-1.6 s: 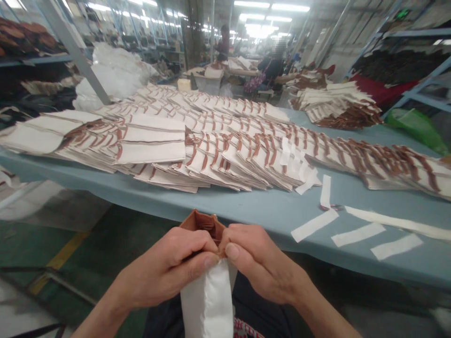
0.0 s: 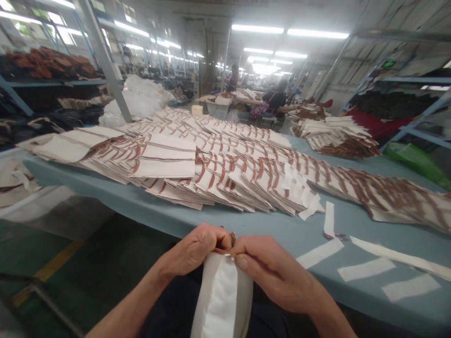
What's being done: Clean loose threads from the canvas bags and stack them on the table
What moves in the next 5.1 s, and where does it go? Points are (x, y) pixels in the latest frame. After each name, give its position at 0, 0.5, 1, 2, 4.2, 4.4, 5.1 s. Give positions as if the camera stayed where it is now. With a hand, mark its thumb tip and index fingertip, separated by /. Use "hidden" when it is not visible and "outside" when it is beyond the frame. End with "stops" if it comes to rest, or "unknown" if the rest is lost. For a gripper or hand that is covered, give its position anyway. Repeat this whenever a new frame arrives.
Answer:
white canvas bag with brown trim: (223, 296) (226, 293) (224, 298) (240, 291) (179, 274) (178, 277) (226, 292)
left hand: (217, 236)/(216, 258) (247, 253)/(208, 252) (235, 240)/(208, 253) (224, 213)/(211, 230) (195, 193)/(172, 215) (181, 198)/(166, 225) (199, 233)/(196, 247)
right hand: (235, 259)/(240, 278) (231, 254)/(250, 269) (235, 249)/(240, 266) (244, 252)/(241, 264) (241, 250)/(236, 235) (228, 244)/(221, 242) (243, 250)/(248, 266)

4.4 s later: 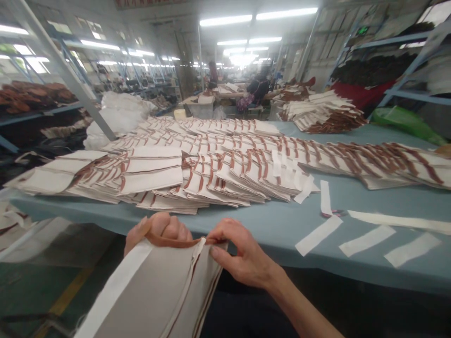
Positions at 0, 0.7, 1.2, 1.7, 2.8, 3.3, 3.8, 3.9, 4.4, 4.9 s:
white canvas bag with brown trim: (161, 293) (207, 301) (235, 321) (244, 315) (222, 305) (226, 305) (229, 305) (228, 306) (223, 303) (232, 305)
left hand: (150, 212)/(148, 241) (172, 245)/(177, 258) (218, 262)/(224, 270) (232, 262)/(233, 278) (230, 252)/(208, 269) (231, 265)/(223, 279) (227, 265)/(223, 279) (227, 266)/(222, 279) (227, 263)/(220, 279) (223, 269)/(213, 278)
right hand: (215, 247)/(208, 246) (221, 254)/(232, 268) (234, 262)/(254, 277) (247, 263)/(262, 277) (233, 266)/(243, 269) (234, 271)/(241, 268) (233, 265)/(233, 273) (233, 265)/(232, 275) (238, 259)/(242, 277) (241, 260)/(238, 268)

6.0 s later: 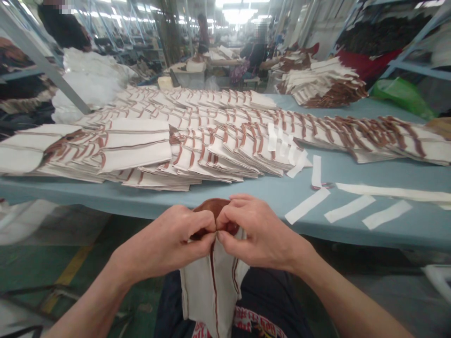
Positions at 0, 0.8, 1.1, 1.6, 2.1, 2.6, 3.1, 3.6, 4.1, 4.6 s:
white canvas bag with brown trim: (213, 274) (204, 273) (203, 272) (211, 269) (198, 277) (191, 282) (204, 276) (210, 262) (209, 276) (211, 272)
left hand: (207, 233)/(198, 245) (204, 228)/(189, 248) (194, 240)/(191, 249) (206, 235)/(209, 244) (194, 237)/(210, 243) (197, 241)/(190, 252) (196, 262)/(195, 239) (220, 234)/(196, 246) (225, 252)/(195, 260) (192, 236)/(168, 250)
right hand: (225, 233)/(226, 237) (212, 239)/(219, 245) (212, 239)/(218, 244) (218, 239)/(227, 241) (212, 244)/(220, 245) (219, 249)/(211, 257) (222, 249)/(211, 259) (223, 242)/(232, 251) (215, 255)/(225, 259) (241, 232)/(245, 235)

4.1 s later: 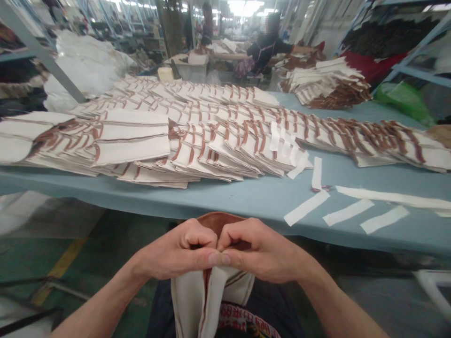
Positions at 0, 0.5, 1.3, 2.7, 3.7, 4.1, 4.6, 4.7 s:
white canvas bag with brown trim: (208, 284) (211, 280) (224, 273) (229, 287) (221, 262) (219, 269) stops
left hand: (226, 259)/(193, 265) (191, 243)/(165, 254) (185, 222)/(167, 244) (212, 236)/(208, 250) (212, 228)/(212, 245) (212, 232)/(214, 240) (212, 228)/(212, 241) (213, 228)/(211, 240)
right hand: (214, 260)/(225, 264) (243, 237)/(246, 239) (239, 222)/(244, 228) (217, 243)/(231, 248) (228, 233)/(227, 238) (224, 227)/(225, 234) stops

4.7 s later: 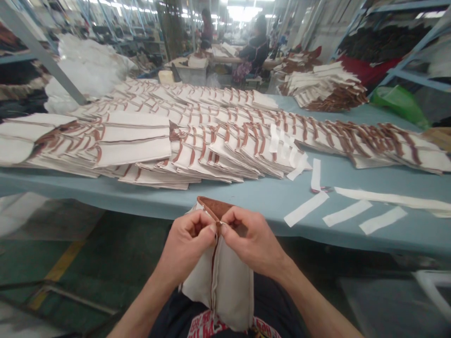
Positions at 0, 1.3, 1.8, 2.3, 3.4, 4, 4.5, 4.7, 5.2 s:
white canvas bag with brown trim: (221, 268) (224, 282) (225, 286) (228, 288) (235, 282) (232, 282) (229, 279) (226, 282) (232, 281)
left hand: (215, 228)/(213, 240) (223, 241)/(231, 253) (212, 240)/(218, 253) (218, 236)/(215, 245) (226, 248)/(223, 260) (228, 241)/(218, 254) (227, 236)/(219, 249) (226, 238)/(220, 250) (232, 236)/(226, 247)
right hand: (223, 226)/(227, 235) (240, 247)/(245, 257) (231, 248)/(238, 254) (227, 239)/(237, 246) (242, 245)/(237, 251) (230, 243)/(233, 239) (229, 242)/(227, 239) (228, 247)/(228, 242) (234, 248)/(230, 239)

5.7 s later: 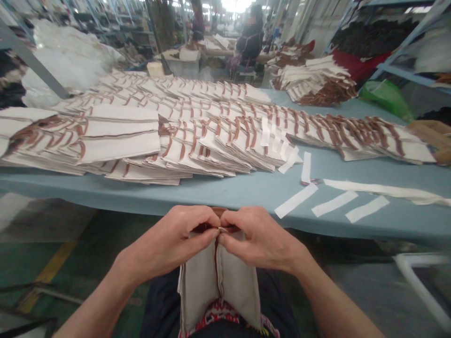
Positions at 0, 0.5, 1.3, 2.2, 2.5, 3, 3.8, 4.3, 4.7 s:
white canvas bag with brown trim: (218, 269) (219, 264) (224, 271) (210, 259) (222, 265) (219, 268) (203, 260) (226, 257) (229, 258)
left hand: (215, 230)/(216, 240) (203, 229)/(201, 242) (205, 241)/(213, 245) (210, 229)/(198, 248) (221, 222)/(207, 241) (226, 249)/(198, 266) (149, 235)/(150, 254) (218, 237)/(208, 244) (218, 223)/(212, 243)
right hand: (224, 236)/(230, 241) (220, 234)/(227, 240) (217, 240)/(224, 241) (222, 236)/(218, 245) (230, 228)/(229, 236) (230, 241)/(236, 241) (231, 230)/(232, 226) (214, 239)/(228, 227) (220, 237)/(227, 220)

